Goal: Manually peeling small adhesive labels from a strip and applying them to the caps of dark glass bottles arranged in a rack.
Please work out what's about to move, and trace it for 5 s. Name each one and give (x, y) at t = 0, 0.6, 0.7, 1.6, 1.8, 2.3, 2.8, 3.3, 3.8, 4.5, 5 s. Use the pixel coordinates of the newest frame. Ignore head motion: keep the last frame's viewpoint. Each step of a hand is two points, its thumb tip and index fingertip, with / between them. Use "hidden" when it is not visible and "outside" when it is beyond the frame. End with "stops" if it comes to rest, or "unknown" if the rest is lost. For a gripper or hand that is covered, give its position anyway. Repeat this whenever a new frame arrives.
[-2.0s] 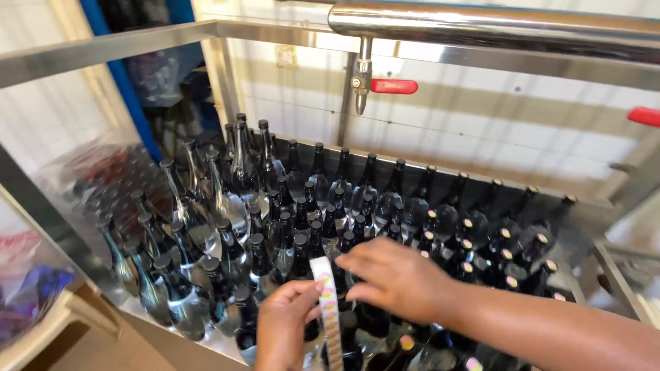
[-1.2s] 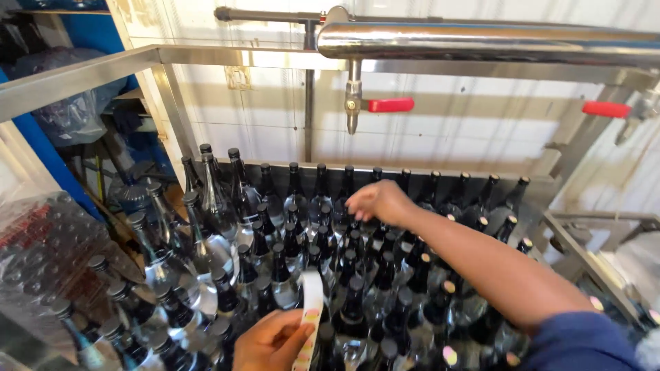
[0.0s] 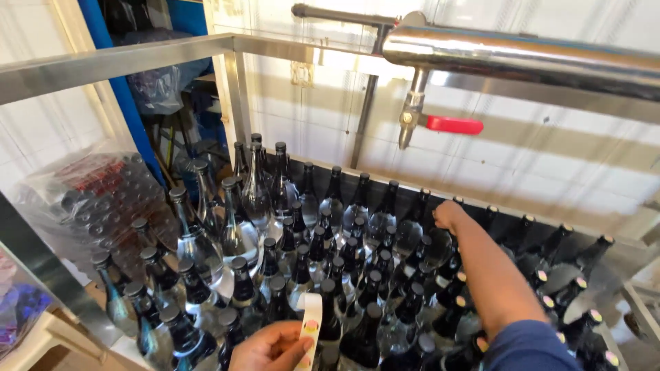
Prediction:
white strip of round labels: (309, 330) (308, 343) (307, 348) (314, 313) (311, 321) (310, 326) (309, 328) stops
small round sticker: (310, 327) (314, 317) (313, 318) (369, 189) (377, 184) (394, 175) (393, 175) hidden hidden hidden (394, 178)
left hand: (311, 341)/(313, 328) (312, 324)/(311, 306) (311, 322)/(310, 310) (314, 309)/(316, 312) (308, 318)/(312, 313) (305, 323)/(311, 318) (304, 323)/(307, 319) stops
right hand: (442, 218)/(439, 219) (311, 328)/(305, 302) (310, 326)/(302, 303) (372, 186)/(366, 187) (406, 185)/(397, 166) (406, 194)/(393, 174) (401, 192)/(392, 172) (416, 198)/(392, 176) (412, 192)/(398, 164) (410, 197)/(399, 162) (411, 197)/(394, 175)

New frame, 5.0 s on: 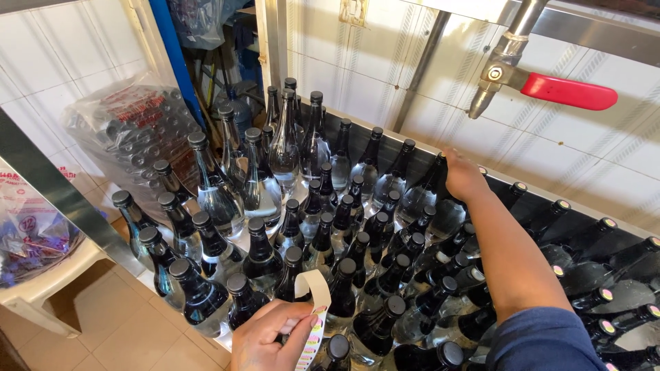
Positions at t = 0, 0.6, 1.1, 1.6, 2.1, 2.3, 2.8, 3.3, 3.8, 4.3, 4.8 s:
white strip of round labels: (318, 322) (315, 327) (319, 326) (341, 348) (361, 328) (362, 320) (362, 316) (367, 319) (372, 331) (396, 363) (389, 326)
small round sticker: (443, 153) hidden hidden (485, 171) stops
small round sticker: hidden hidden (320, 315) (336, 328) (388, 299) (416, 215) (432, 198) (434, 205) (436, 213) stops
small round sticker: hidden hidden hidden hidden hidden hidden hidden hidden (378, 294) (427, 250) (463, 218)
left hand: (312, 316)/(316, 312) (310, 320)/(313, 318) (316, 320)/(317, 314) (338, 311)/(343, 314) (361, 315)/(380, 299) (361, 312)/(370, 289) (361, 313)/(364, 293) (367, 320)/(368, 299) (376, 314)/(378, 313) (396, 333)/(398, 327) (387, 332)/(390, 322)
right hand: (459, 177)/(444, 148) (463, 174)/(441, 150) (463, 176)/(458, 154) (336, 334)/(328, 300) (394, 283)/(383, 284) (423, 220)/(412, 210) (450, 233)/(429, 194) (453, 233)/(430, 199) (403, 268)/(398, 262) (409, 341)/(396, 331) (468, 217)/(459, 219)

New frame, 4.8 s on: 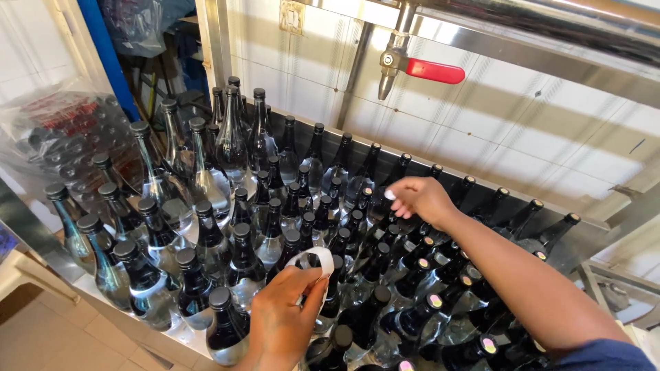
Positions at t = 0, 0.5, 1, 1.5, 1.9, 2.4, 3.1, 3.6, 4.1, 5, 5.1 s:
white strip of round labels: (326, 278) (331, 279) (329, 293) (336, 306) (327, 291) (322, 289) (319, 292) (326, 303) (323, 299) (330, 287) (328, 285)
small round sticker: (390, 194) (399, 198) stops
small round sticker: hidden hidden (332, 277) (338, 252) (341, 235) (356, 208) stops
small round sticker: hidden hidden hidden hidden hidden hidden (320, 269) (327, 279) (359, 227) (394, 221) (396, 224)
left hand: (324, 283)/(326, 276) (327, 281)/(329, 276) (333, 283)/(332, 283) (336, 283)/(342, 280) (325, 287)/(330, 275) (321, 285)/(324, 275) (320, 278)/(321, 277) (330, 285)/(332, 280) stops
right hand: (392, 191)/(386, 194) (414, 216)/(399, 197) (411, 217)/(406, 202) (330, 288)/(326, 268) (356, 227)/(343, 235) (371, 223)/(354, 206) (372, 222)/(359, 208) (326, 287)/(321, 273) (365, 224)/(357, 225) (416, 246)/(392, 219) (416, 248)/(396, 220)

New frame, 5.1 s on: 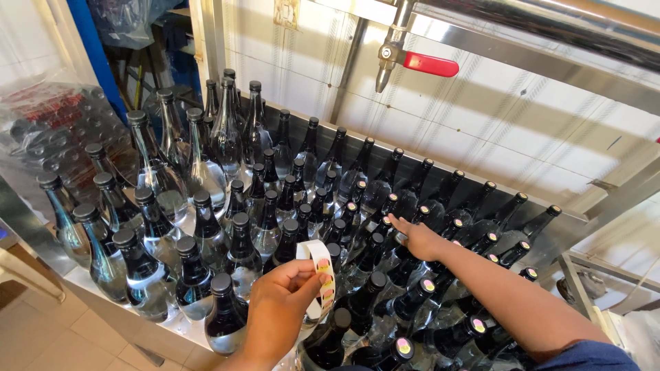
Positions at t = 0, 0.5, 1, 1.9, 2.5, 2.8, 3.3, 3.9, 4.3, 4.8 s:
white strip of round labels: (325, 276) (313, 303) (288, 283) (305, 280) (288, 280) (270, 292) (284, 272) (281, 267) (267, 273) (269, 302)
small round sticker: (324, 265) (310, 274) (307, 253) (380, 236) (373, 234) (368, 233) stops
small round sticker: hidden hidden hidden (303, 249) (279, 244) (259, 250) (338, 213) (333, 217) stops
small round sticker: hidden hidden hidden hidden hidden hidden hidden hidden (254, 252) (260, 281)
left hand: (323, 277)/(326, 272) (315, 280)/(318, 284) (277, 286)/(295, 280) (301, 267)/(308, 260) (285, 259)/(297, 260) (283, 266)/(292, 267) (285, 252)/(290, 257) (281, 251)/(284, 252) (268, 253)/(272, 257) (283, 307)/(298, 281)
right hand: (407, 242)/(388, 215) (306, 287)/(301, 260) (323, 255)/(312, 254) (397, 261)/(378, 233) (287, 262)/(295, 236) (278, 258)/(275, 258) (350, 223)/(339, 218) (358, 244)/(339, 220) (358, 228)/(360, 212) (277, 288)/(282, 268)

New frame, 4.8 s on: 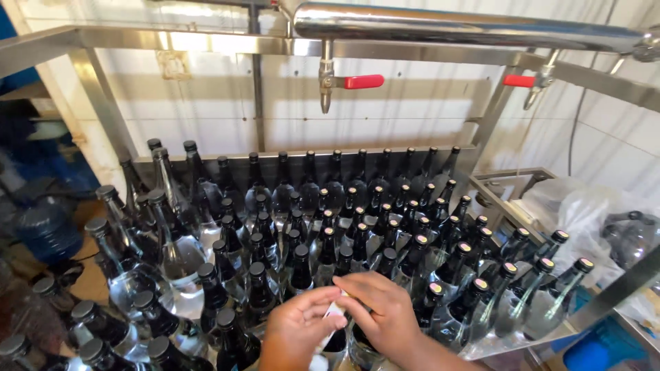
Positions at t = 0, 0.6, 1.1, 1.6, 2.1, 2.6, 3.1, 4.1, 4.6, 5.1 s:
white strip of round labels: (332, 317) (334, 301) (328, 287) (328, 291) (329, 315) (316, 320) (312, 295) (313, 312) (333, 340) (323, 343)
small round sticker: (341, 295) (389, 241) (387, 246) (389, 253) stops
small round sticker: hidden hidden hidden (331, 282) (343, 305) (339, 307) (346, 242) (345, 248) stops
small round sticker: hidden hidden hidden hidden hidden hidden hidden hidden (340, 322) (390, 286)
left hand: (341, 316)/(337, 291) (334, 306)/(337, 298) (328, 293)/(333, 285) (330, 294)/(330, 283) (333, 311)/(338, 306) (330, 312)/(336, 314) (315, 301)/(321, 301) (321, 297)/(317, 302) (330, 325)/(342, 324) (318, 338)/(327, 327)
right hand: (339, 299)/(334, 283) (392, 247)/(387, 240) (400, 268)/(387, 245) (400, 261)/(397, 242) (337, 310)/(329, 297) (338, 300)/(324, 303) (349, 247)/(342, 239) (342, 289)/(339, 256) (345, 316)/(333, 315) (396, 295)/(393, 279)

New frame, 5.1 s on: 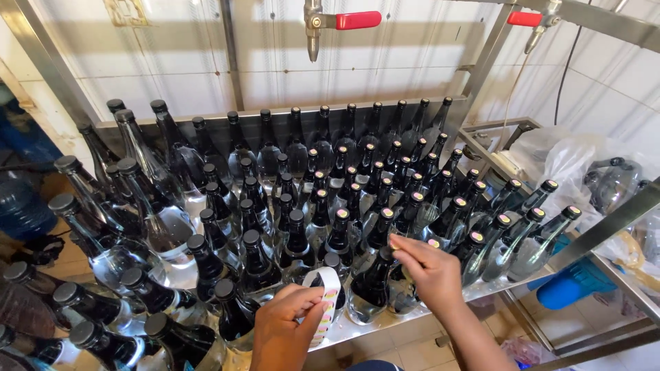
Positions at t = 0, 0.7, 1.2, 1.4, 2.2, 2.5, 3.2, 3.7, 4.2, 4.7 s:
white strip of round labels: (327, 305) (334, 289) (325, 296) (326, 312) (287, 329) (295, 327) (300, 306) (290, 285) (300, 271) (314, 272)
small round sticker: hidden (332, 272) (344, 303) (340, 311) (334, 269) (332, 257) stops
small round sticker: hidden hidden hidden hidden hidden (293, 307) (301, 303) (293, 208) hidden hidden
left hand: (322, 301)/(330, 290) (331, 285)/(330, 278) (344, 322)/(342, 307) (325, 323)/(336, 315) (291, 317)/(296, 317) (299, 317)/(303, 320) (298, 315)/(302, 305) (289, 276)/(283, 265) (297, 259)/(292, 253) (306, 254)/(302, 248)
right hand: (396, 253)/(393, 239) (389, 264)/(385, 251) (343, 309)/(338, 300) (341, 300)/(336, 306) (332, 273)/(325, 254) (338, 272)/(333, 244) (308, 287)/(299, 297) (310, 216)/(288, 207) (317, 222)/(289, 216) (306, 255)/(296, 246)

